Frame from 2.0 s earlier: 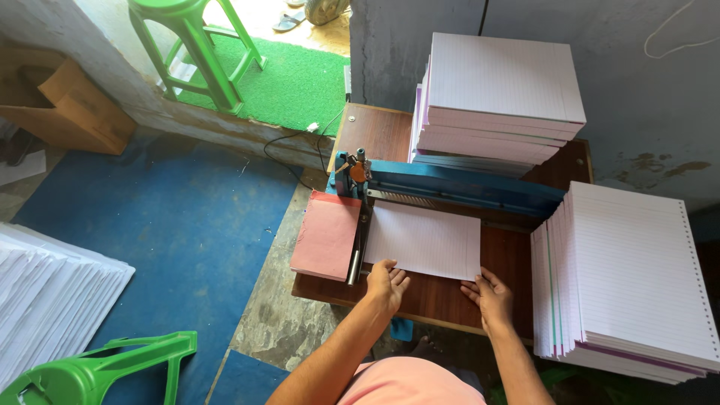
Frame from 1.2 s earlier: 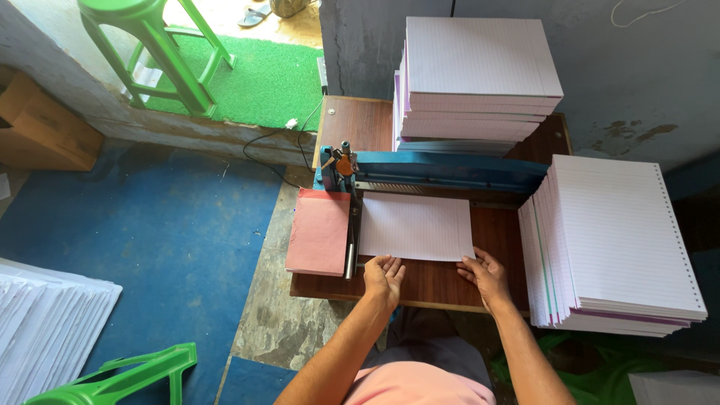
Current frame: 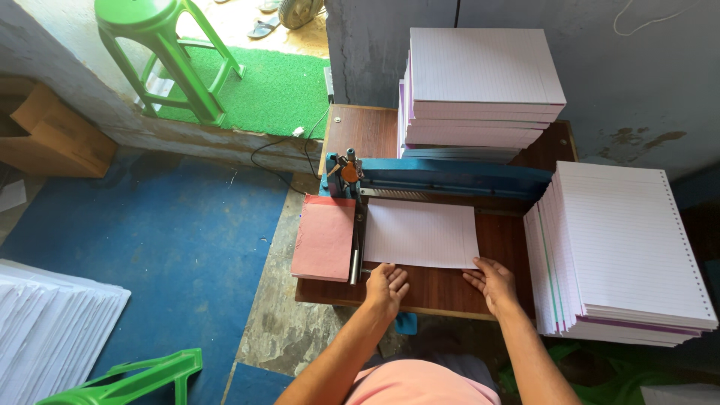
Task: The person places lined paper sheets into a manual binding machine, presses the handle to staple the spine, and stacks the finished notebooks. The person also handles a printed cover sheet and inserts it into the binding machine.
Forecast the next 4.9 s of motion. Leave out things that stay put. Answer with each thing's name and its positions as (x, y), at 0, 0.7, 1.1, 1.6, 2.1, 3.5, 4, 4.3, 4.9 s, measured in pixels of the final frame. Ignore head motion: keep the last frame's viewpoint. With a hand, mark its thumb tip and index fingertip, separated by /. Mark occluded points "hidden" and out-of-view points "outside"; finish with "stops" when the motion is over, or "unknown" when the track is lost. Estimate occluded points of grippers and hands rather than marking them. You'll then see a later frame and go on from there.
sheaf of lined paper: (421, 234) (491, 214) (530, 217) (581, 178) (600, 162) outside outside outside outside
left hand: (389, 265)/(395, 266) (502, 248)/(515, 224) (543, 236)/(548, 225) (562, 177)/(562, 171) (568, 152)/(566, 152) outside outside outside (707, 122)/(689, 113)
right hand: (475, 256)/(474, 257) (552, 243)/(552, 243) (615, 235)/(596, 238) (601, 195)/(581, 187) (645, 182)/(637, 186) outside outside outside outside

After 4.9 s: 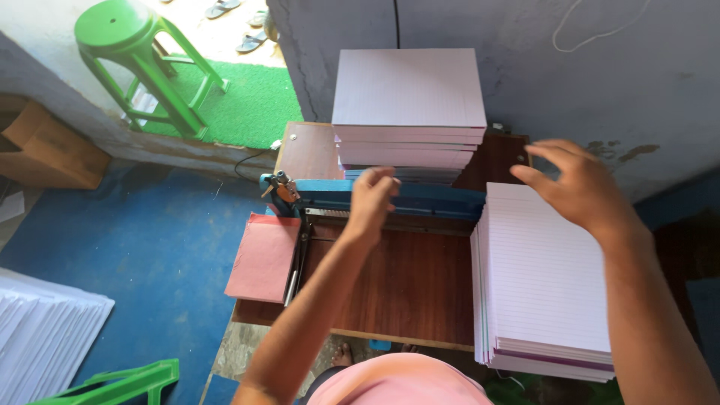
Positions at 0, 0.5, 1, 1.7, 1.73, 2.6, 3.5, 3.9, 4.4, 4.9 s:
lined sheaf with teal back cover: (408, 87) (408, 87) (364, 86) (369, 96) (369, 96) (364, 110) (262, 232) (265, 279) (264, 298) (252, 303)
left hand: (391, 182)/(393, 169) (298, 132)/(292, 109) (333, 132)/(347, 104) (350, 142)/(352, 125) (350, 142)/(352, 126) (347, 171)/(351, 162) (209, 270)/(219, 269) (208, 317)/(221, 312) (224, 321)/(235, 319) (216, 321)/(228, 317)
right hand: (520, 173)/(535, 149) (430, 123)/(440, 99) (453, 137)/(444, 120) (457, 143)/(448, 121) (455, 140)/(447, 119) (422, 135)/(424, 135) (320, 278)/(317, 272) (316, 327)/(315, 324) (304, 333)/(309, 330) (291, 331)/(294, 329)

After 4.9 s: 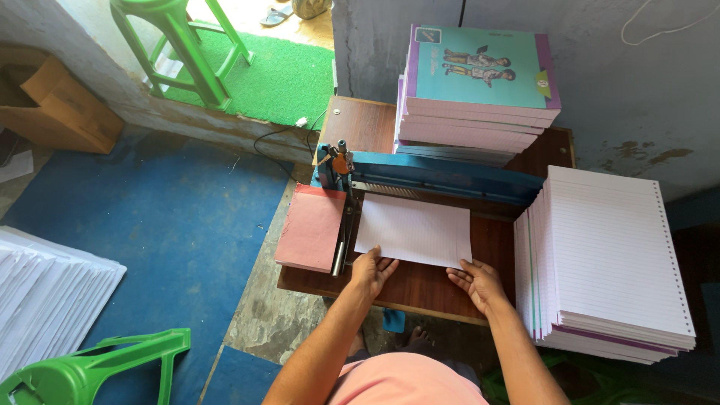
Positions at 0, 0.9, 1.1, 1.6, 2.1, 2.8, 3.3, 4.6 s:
lined sheaf with teal back cover: (414, 231) (404, 229) (402, 230) (393, 226) (393, 222) (400, 220) (402, 222) (447, 211)
left hand: (378, 245)/(383, 245) (374, 252)/(374, 254) (373, 252)/(373, 254) (366, 250)/(364, 252) (365, 246)/(364, 248) (374, 240)/(371, 243) (366, 248)/(373, 246) (456, 237)/(466, 219)
right hand: (461, 257)/(457, 259) (450, 254)/(458, 248) (443, 255)/(454, 247) (424, 256)/(444, 244) (426, 252)/(446, 242) (433, 249)/(452, 238) (447, 245)/(450, 241) (493, 237)/(488, 239)

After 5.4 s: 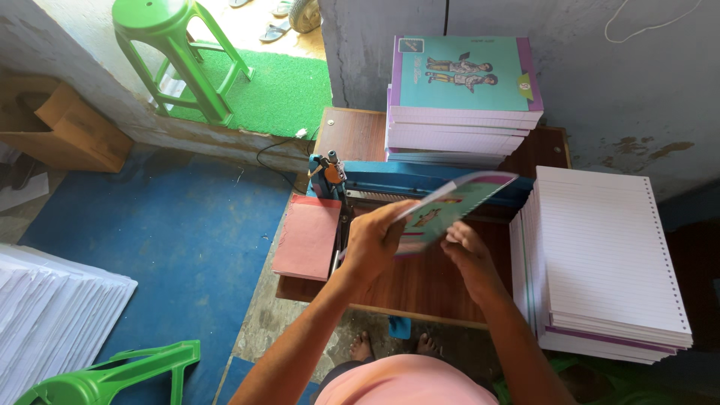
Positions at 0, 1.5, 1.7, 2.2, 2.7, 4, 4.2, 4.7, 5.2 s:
lined sheaf with teal back cover: (447, 210) (673, 219) (681, 219) (686, 221) (672, 214) (647, 230) (642, 231) (617, 225) (590, 216)
stack of hole-punched notebooks: (595, 267) (595, 267) (595, 267) (595, 267) (595, 267) (635, 244) (630, 244) (607, 231) (581, 222)
left hand: (403, 220)/(414, 199) (623, 187)/(614, 186) (633, 185)/(620, 183) (645, 187)/(621, 173) (656, 190)/(613, 176) (671, 171)/(631, 176) (670, 176)/(631, 182) (648, 180)/(626, 189) (617, 172)/(596, 182)
right hand: (447, 240)/(452, 223) outside/(716, 235) outside/(719, 237) outside outside/(718, 218) outside/(692, 302) outside/(675, 279) (681, 250)/(645, 243) (639, 236)/(612, 230)

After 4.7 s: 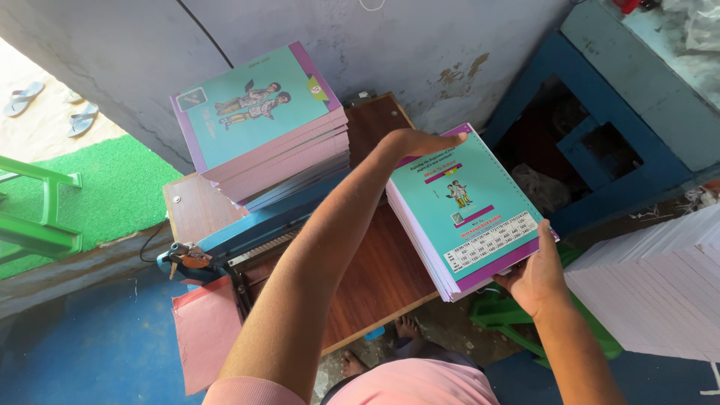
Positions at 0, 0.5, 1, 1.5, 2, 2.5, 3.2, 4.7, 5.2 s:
lined sheaf with teal back cover: (472, 205) (444, 202) (437, 204) (430, 221) (422, 209) (431, 205) stops
lined sheaf with teal front cover: (254, 106) (254, 106) (254, 106) (254, 106) (254, 106) (254, 106) (254, 106) (236, 114) (234, 109)
stack of hole-punched notebooks: (467, 217) (440, 213) (433, 217) (425, 234) (425, 218) (437, 213) (409, 230) stops
left hand: (469, 141)/(459, 154) (438, 141)/(429, 156) (420, 143)/(400, 161) (384, 174)/(338, 164) (380, 182)/(353, 185) (401, 183)/(363, 183) (320, 214)/(303, 207) (175, 221)/(173, 215) (170, 210)/(169, 205)
right hand: (548, 221)/(509, 220) (498, 215)/(471, 213) (524, 235)/(503, 250) (482, 196)/(491, 196) (444, 171)/(443, 182) (446, 191)/(449, 183) (361, 182)/(363, 158) (237, 163)/(235, 158) (235, 156)/(233, 152)

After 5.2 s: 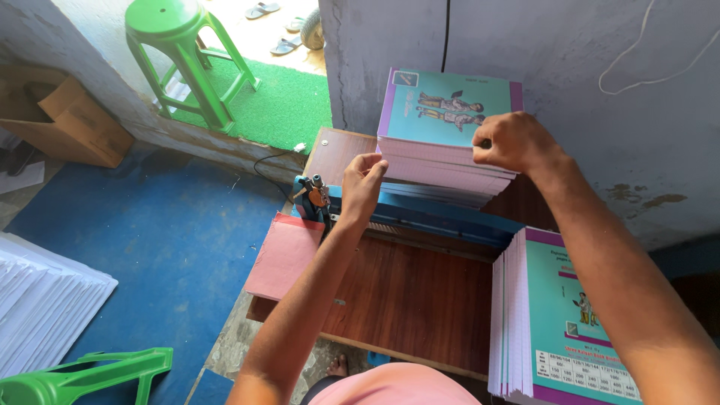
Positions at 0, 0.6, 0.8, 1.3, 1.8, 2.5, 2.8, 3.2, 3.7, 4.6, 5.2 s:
lined sheaf with teal front cover: (452, 108) (437, 93) (429, 87) (414, 86) (400, 102) (338, 278) (341, 313) (356, 308) (368, 305) (366, 301) (354, 311)
left hand: (384, 161)/(380, 155) (370, 97)/(370, 85) (361, 82)/(359, 75) (324, 75)/(325, 72) (264, 87)/(260, 78) (214, 292)/(214, 288) (229, 330)/(231, 323) (248, 328)/(247, 306) (267, 323)/(267, 300) (264, 314)/(265, 312) (226, 317)/(245, 312)
right hand: (478, 151)/(477, 145) (456, 112)/(457, 112) (443, 120)/(447, 97) (423, 122)/(432, 86) (415, 110)/(413, 107) (321, 321)/(323, 315) (329, 366)/(360, 343) (364, 359)/(375, 338) (390, 357)/(398, 334) (401, 350)/(397, 340) (396, 373)/(371, 359)

